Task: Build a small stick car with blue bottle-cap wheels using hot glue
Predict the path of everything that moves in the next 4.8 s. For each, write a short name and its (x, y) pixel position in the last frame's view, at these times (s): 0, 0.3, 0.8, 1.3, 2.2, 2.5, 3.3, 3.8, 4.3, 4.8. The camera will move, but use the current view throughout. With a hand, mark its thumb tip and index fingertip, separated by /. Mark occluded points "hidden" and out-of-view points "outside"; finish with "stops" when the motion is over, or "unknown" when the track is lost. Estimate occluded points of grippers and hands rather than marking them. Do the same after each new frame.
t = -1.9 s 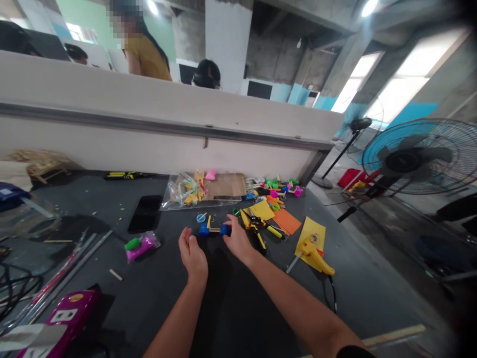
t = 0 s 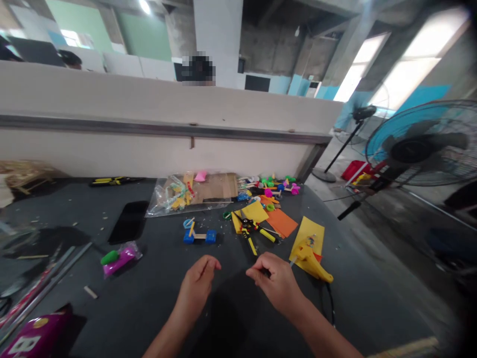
stick car with blue wheels: (200, 237) (200, 237) (200, 237) (200, 237) (200, 237) (202, 237) (197, 223) (183, 225) stops
light blue bottle cap: (188, 224) (188, 224) (188, 224) (188, 224) (188, 224) (188, 224) (174, 238) (176, 247) (187, 247) (195, 248)
left hand: (216, 258)/(218, 270) (209, 269)/(207, 281) (213, 267)/(216, 268) (213, 270)/(217, 273) (183, 262)/(186, 260) (172, 239)/(179, 230) (173, 242)/(176, 236) (175, 251)/(178, 245) (184, 252)/(189, 245) (193, 253)/(197, 246)
right hand: (249, 267)/(255, 278) (255, 265)/(248, 260) (275, 227)/(272, 229) (280, 227)/(279, 231) (251, 223)/(249, 217) (210, 249)/(212, 230) (203, 232)/(208, 225) (195, 232)/(200, 220) (203, 235)/(196, 228) (222, 258)/(214, 258)

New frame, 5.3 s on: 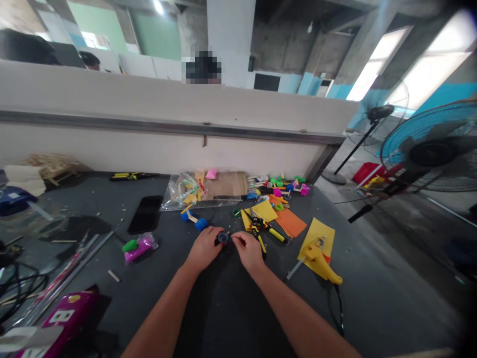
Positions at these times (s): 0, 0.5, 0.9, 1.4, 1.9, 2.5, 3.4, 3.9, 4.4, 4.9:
light blue bottle cap: (222, 238) (223, 235) (218, 229) stops
left hand: (221, 241)/(224, 231) (220, 241)/(223, 227) (214, 232)/(215, 221) (221, 235)/(225, 234) (235, 242)/(234, 248) (229, 243)/(228, 251) stops
right hand: (235, 237)/(232, 238) (231, 239)/(230, 231) (235, 232)/(230, 224) (235, 230)/(234, 230) (237, 243)/(233, 244) (237, 236)/(235, 238) (238, 205)/(234, 200) (234, 195)/(235, 193) (227, 176)/(230, 172) (228, 173)/(228, 170)

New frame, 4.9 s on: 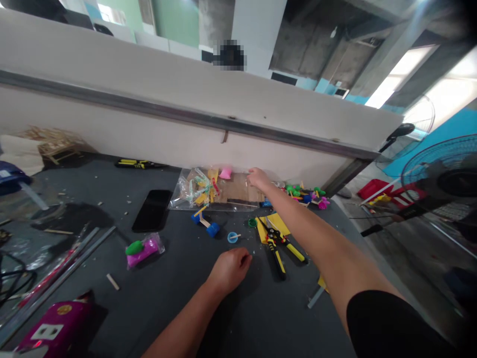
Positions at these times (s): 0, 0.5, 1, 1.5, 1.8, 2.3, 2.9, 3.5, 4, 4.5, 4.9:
yellow and black pliers: (275, 241) (275, 241) (275, 241) (275, 241) (275, 241) (275, 241) (290, 242) (276, 293) stops
yellow hot glue gun: (349, 289) (349, 289) (349, 289) (342, 285) (345, 273) (345, 271) stops
long wooden stick: hidden hidden hidden hidden hidden hidden hidden (286, 231) (280, 236) (257, 246) (260, 247)
left hand: (249, 256)/(246, 266) (244, 252)/(246, 257) (248, 259)/(248, 262) (248, 261)/(249, 263) (249, 260)/(249, 262) (260, 267)/(253, 269) (242, 261)/(244, 256) (239, 259)/(242, 258) (241, 260)/(245, 260) (248, 259)/(246, 265) (249, 261)/(245, 261)
right hand: (247, 175)/(247, 171) (299, 253)/(292, 243) (371, 308)/(370, 305) (356, 302)/(361, 300) (357, 286)/(361, 285) (323, 257)/(325, 252) (290, 256)/(298, 233) (281, 258)/(280, 253) (278, 232)/(277, 236) (255, 244)/(256, 240) (257, 246)/(256, 244)

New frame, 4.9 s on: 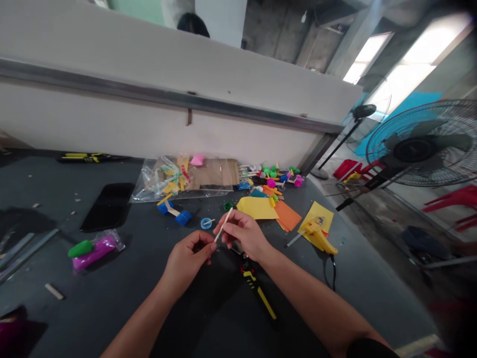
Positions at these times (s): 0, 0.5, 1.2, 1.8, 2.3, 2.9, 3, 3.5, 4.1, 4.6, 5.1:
long wooden stick: (223, 226) (220, 230) (223, 234) (245, 247) (220, 253) (189, 238) (183, 231) (205, 225) (208, 218) (207, 216) (229, 241)
short wooden stick: (211, 221) (211, 221) (211, 221) (211, 221) (211, 221) hidden hidden hidden hidden hidden (203, 206)
left hand: (217, 244)/(213, 245) (216, 248)/(210, 249) (213, 247)/(221, 249) (230, 261)/(231, 268) (231, 256)/(236, 250) (195, 237)/(199, 242) (190, 234)/(196, 237) (207, 234)/(209, 238) (204, 234)/(209, 231) (208, 236)/(209, 237) (211, 254)/(218, 251)
right hand: (222, 225)/(221, 225) (226, 221)/(223, 222) (240, 211)/(239, 215) (237, 248)/(235, 251) (227, 268)/(227, 276) (211, 223)/(211, 222) (212, 222)/(213, 223) (206, 228)/(206, 229) (206, 222)/(206, 223) (203, 226)/(205, 227) (204, 204)/(203, 203)

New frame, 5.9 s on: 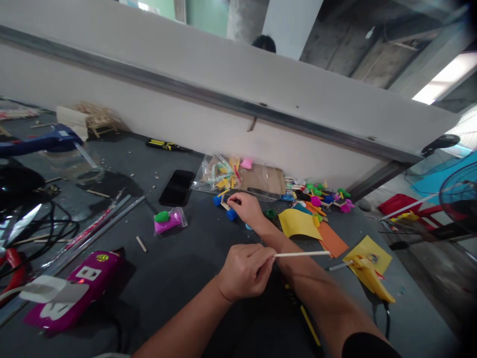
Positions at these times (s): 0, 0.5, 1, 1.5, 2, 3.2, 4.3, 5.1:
yellow and black pliers: (292, 296) (292, 296) (292, 296) (292, 296) (292, 296) (292, 296) (292, 296) (321, 275)
long wooden stick: (301, 255) (301, 253) (302, 254) (301, 253) (302, 253) (264, 222) (268, 225) (268, 225)
short wooden stick: (226, 202) (227, 202) (225, 201) (226, 202) (225, 198) (290, 219) (283, 253) (274, 235)
left hand: (270, 261)/(276, 260) (270, 260)/(276, 259) (270, 260)/(276, 258) (270, 260)/(276, 257) (270, 260)/(276, 257) (255, 238)/(255, 246) (281, 252)/(284, 258) (273, 240)/(269, 244)
right hand: (229, 202)/(227, 203) (229, 205)/(228, 206) (230, 204)/(230, 205) (231, 205)/(230, 205) (225, 200)/(226, 202) (287, 228)/(284, 219) (287, 244)/(284, 244) (316, 297)/(308, 279)

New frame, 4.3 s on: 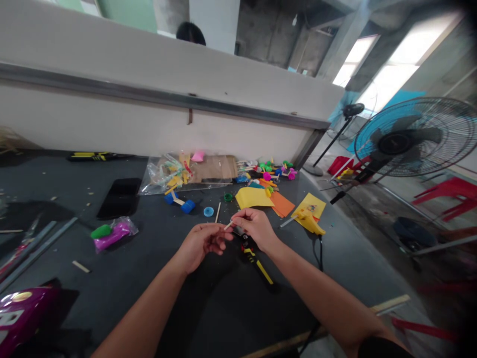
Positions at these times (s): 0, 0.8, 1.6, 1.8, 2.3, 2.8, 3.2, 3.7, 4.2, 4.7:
yellow and black pliers: (247, 249) (262, 234) (247, 241) (247, 241) (246, 241) (247, 242) (245, 245) (244, 245) stops
short wooden stick: (228, 227) (218, 214) (219, 219) stops
left hand: (225, 227)/(231, 231) (217, 219)/(218, 223) (217, 223)/(216, 229) (217, 224)/(215, 228) (214, 225)/(214, 229) (215, 224)/(215, 228) (217, 221)/(216, 228) (216, 226)/(215, 230) (219, 221)/(219, 230) (218, 225)/(216, 231)
right hand: (231, 219)/(232, 220) (263, 252)/(257, 242) (253, 263)/(246, 254) (254, 262)/(247, 255) (254, 263)/(247, 255) (254, 263)/(247, 255) (251, 265)/(243, 257) (252, 267)/(244, 258) (251, 269)/(241, 254) (251, 271)/(241, 259)

